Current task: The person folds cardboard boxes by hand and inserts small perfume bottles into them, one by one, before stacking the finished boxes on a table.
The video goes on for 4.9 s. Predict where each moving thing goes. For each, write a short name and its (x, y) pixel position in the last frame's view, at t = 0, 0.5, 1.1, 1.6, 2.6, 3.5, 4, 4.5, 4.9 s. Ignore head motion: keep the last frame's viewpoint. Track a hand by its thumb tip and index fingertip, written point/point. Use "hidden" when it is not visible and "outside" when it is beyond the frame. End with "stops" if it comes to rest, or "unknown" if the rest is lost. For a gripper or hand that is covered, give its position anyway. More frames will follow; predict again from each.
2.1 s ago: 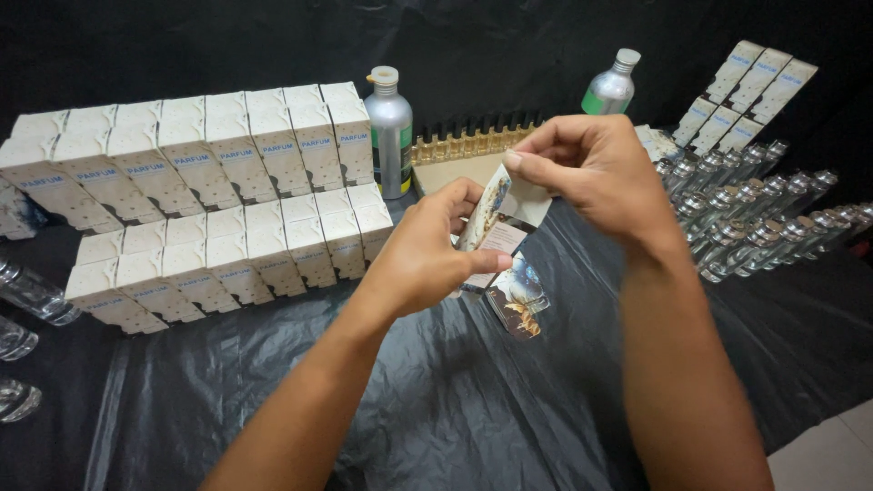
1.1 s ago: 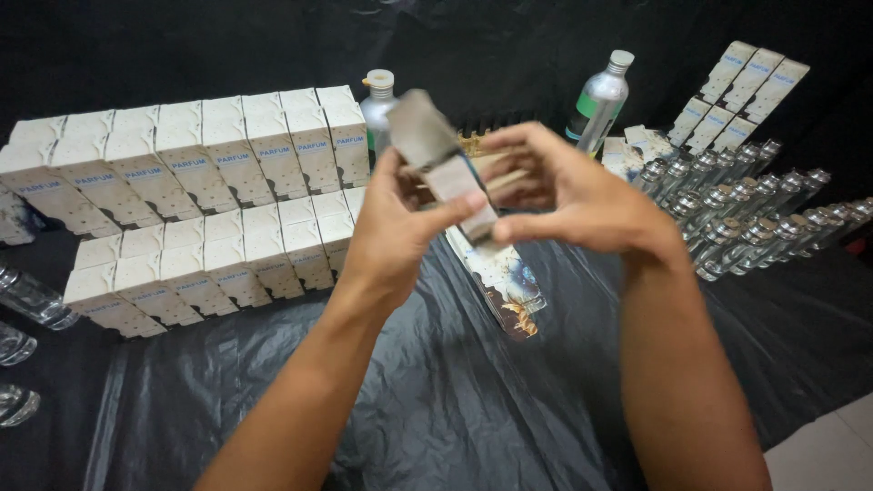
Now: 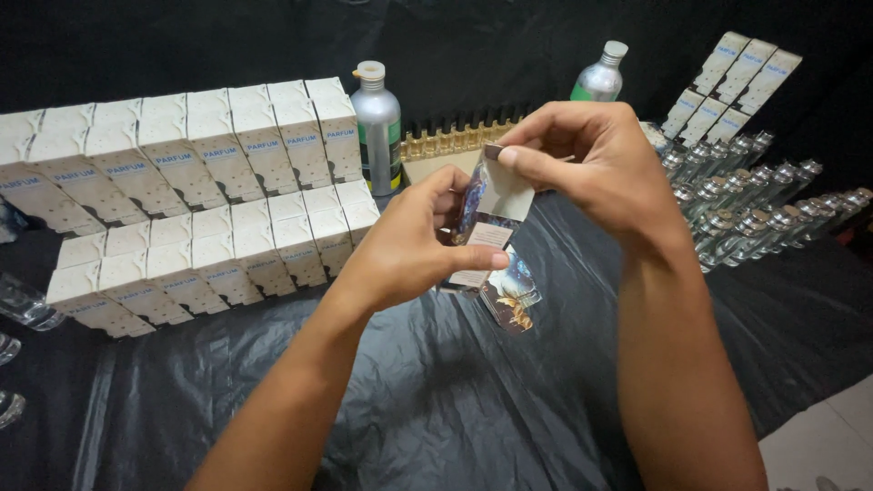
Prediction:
printed cardboard perfume box: (484, 229) (489, 238) (489, 240) (488, 239) (489, 240) (482, 212) (490, 217) (483, 221) (482, 222)
left hand: (508, 262)/(483, 206) (517, 270)/(490, 212) (518, 270)/(495, 212) (519, 269)/(492, 213) (514, 270)/(494, 221) (513, 231)/(456, 149) (524, 244)/(488, 159) (516, 235)/(475, 170) (514, 235)/(459, 167)
right hand: (500, 156)/(499, 151) (488, 162)/(494, 160) (486, 165)/(491, 161) (487, 159)/(490, 161) (503, 191)/(491, 153) (524, 148)/(510, 120) (510, 179)/(541, 109) (508, 156)/(501, 148) (508, 179)/(509, 173)

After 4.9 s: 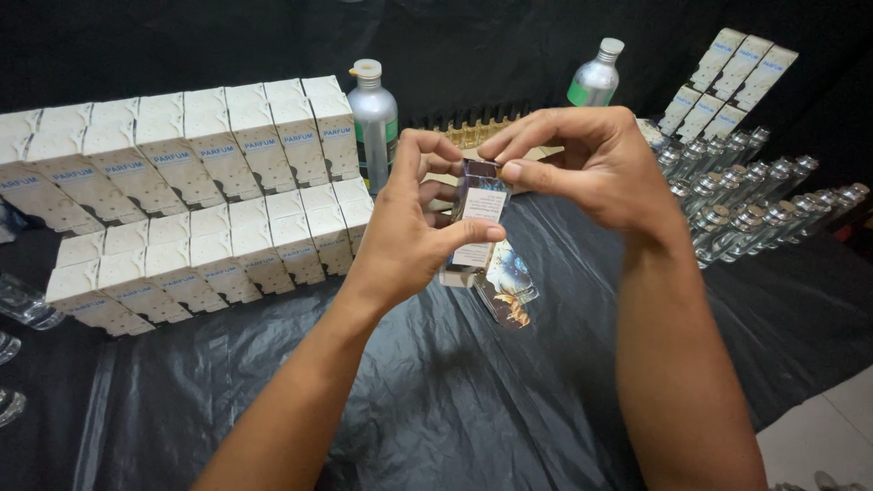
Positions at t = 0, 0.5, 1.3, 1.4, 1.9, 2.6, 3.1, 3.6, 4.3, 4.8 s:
printed cardboard perfume box: (477, 218) (477, 215) (469, 180) (483, 191) (511, 207) (505, 208) (491, 230) (417, 285) (373, 303) (367, 308)
small perfume bottle with black cap: hidden hidden hidden hidden (521, 127) (517, 140) (537, 104) (432, 231) hidden hidden
left hand: (509, 231)/(454, 164) (511, 231)/(482, 158) (462, 177)/(400, 135) (484, 216)/(448, 146) (523, 237)/(505, 203) (514, 237)/(497, 203) (502, 260)/(483, 218) (434, 323)/(409, 273) (392, 339)/(364, 290) (392, 338)/(361, 287)
right hand: (503, 176)/(503, 170) (510, 166)/(509, 164) (500, 186)/(518, 101) (500, 175)/(533, 78) (552, 97)/(549, 100) (530, 134)/(520, 121) (548, 87)/(544, 87) (447, 209)/(443, 197) (369, 306)/(363, 285) (366, 299)/(347, 276)

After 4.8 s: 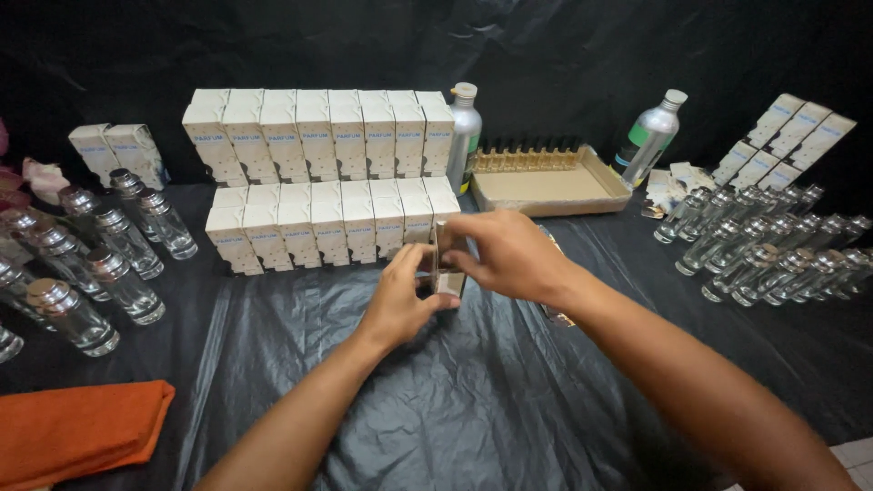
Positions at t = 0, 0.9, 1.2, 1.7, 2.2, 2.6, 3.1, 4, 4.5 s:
printed cardboard perfume box: (447, 269) (451, 277) (449, 276) (447, 276) (445, 276) (452, 274) (444, 275) (447, 149) (442, 158)
left hand: (460, 301)/(440, 255) (455, 282)/(450, 256) (452, 278)/(444, 257) (450, 278)/(435, 259) (447, 273)/(443, 254) (466, 292)/(444, 254) (447, 282)/(436, 244) (449, 287)/(430, 255) (456, 290)/(433, 262)
right hand: (453, 257)/(442, 235) (471, 259)/(469, 244) (461, 240)/(453, 226) (456, 264)/(454, 256) (463, 261)/(457, 260) (451, 272)/(461, 254) (458, 274)/(461, 250) (458, 151)/(462, 125) (455, 157)/(453, 129)

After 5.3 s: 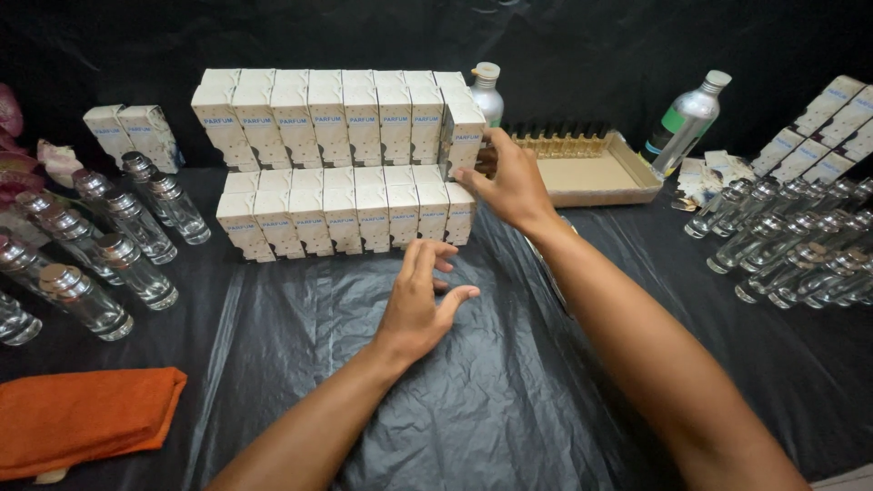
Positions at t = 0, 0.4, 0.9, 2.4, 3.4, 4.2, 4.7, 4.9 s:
printed cardboard perfume box: (462, 142) (463, 141) (470, 138) (501, 120) stops
printed cardboard perfume box: (580, 253) (580, 253) (580, 253) (578, 247) (658, 131) (625, 114) (640, 98) (648, 130)
left hand: (477, 288)/(453, 256) (474, 277)/(449, 248) (445, 174)/(435, 145) (548, 266)/(543, 266) (607, 202)/(589, 119) (564, 149)/(560, 143) (576, 137)/(568, 120) (593, 160)/(581, 139)
right hand: (454, 173)/(470, 135) (455, 174)/(471, 140) (452, 170)/(464, 140) (563, 265)/(587, 244) (583, 206)/(574, 114) (579, 162)/(622, 157) (604, 150)/(618, 135) (632, 165)/(614, 140)

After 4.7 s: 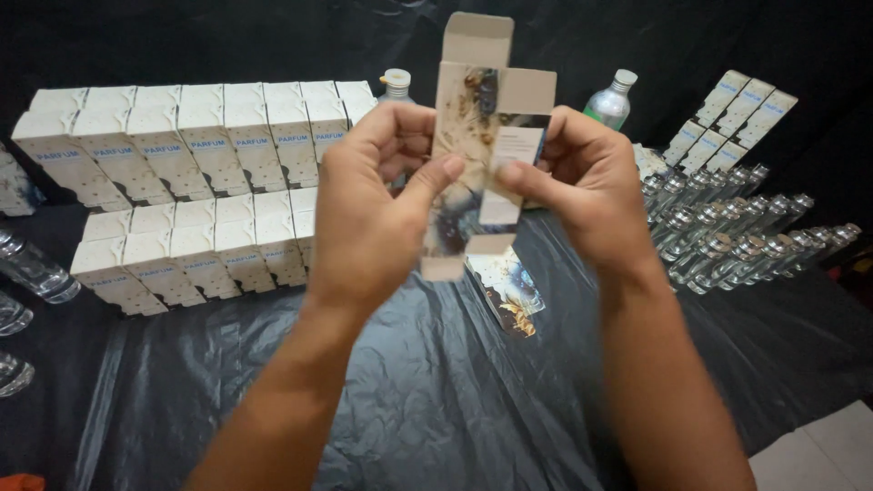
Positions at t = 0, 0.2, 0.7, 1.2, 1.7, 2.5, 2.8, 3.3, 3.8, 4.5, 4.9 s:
printed cardboard perfume box: (477, 157) (500, 190) (475, 149) (487, 186) (468, 147) (460, 179) (460, 196) (484, 231) (491, 233) stops
left hand: (469, 161)/(458, 144) (486, 189)/(474, 164) (461, 163)/(446, 183) (470, 172)/(461, 158) (446, 152)/(430, 179) (487, 189)/(462, 126) (485, 211)/(469, 155) (507, 259)/(499, 194) (513, 262)/(498, 210) stops
right hand: (501, 173)/(515, 155) (529, 191)/(512, 162) (473, 165)/(515, 195) (521, 162)/(493, 161) (468, 161)/(496, 183) (474, 230)/(490, 156) (468, 234)/(483, 159) (532, 113)/(502, 152) (502, 158)/(498, 156) (522, 166)/(502, 157) (509, 165)/(498, 160)

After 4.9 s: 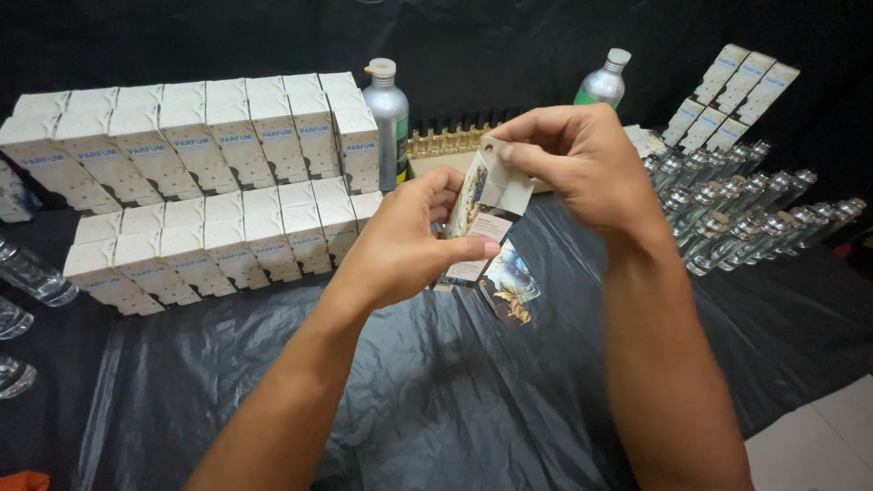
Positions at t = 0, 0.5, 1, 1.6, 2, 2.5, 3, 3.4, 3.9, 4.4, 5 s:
printed cardboard perfume box: (482, 222) (484, 224) (484, 225) (464, 189) (471, 202) (485, 244) (493, 243) stops
left hand: (504, 250)/(489, 201) (505, 251)/(491, 202) (505, 256)/(493, 205) (486, 206)/(458, 160) (477, 178)/(382, 70) (489, 282)/(485, 226) (507, 272)/(492, 214) (508, 273)/(492, 225) (506, 274)/(492, 227) (507, 276)/(489, 222) (509, 277)/(491, 220)
right hand: (498, 150)/(487, 146) (502, 151)/(488, 145) (506, 154)/(489, 143) (499, 187)/(490, 116) (486, 232)/(483, 161) (525, 171)/(493, 145) (493, 156)/(494, 159) (501, 165)/(495, 159) (510, 168)/(493, 160) (515, 170)/(497, 162) (503, 169)/(496, 165)

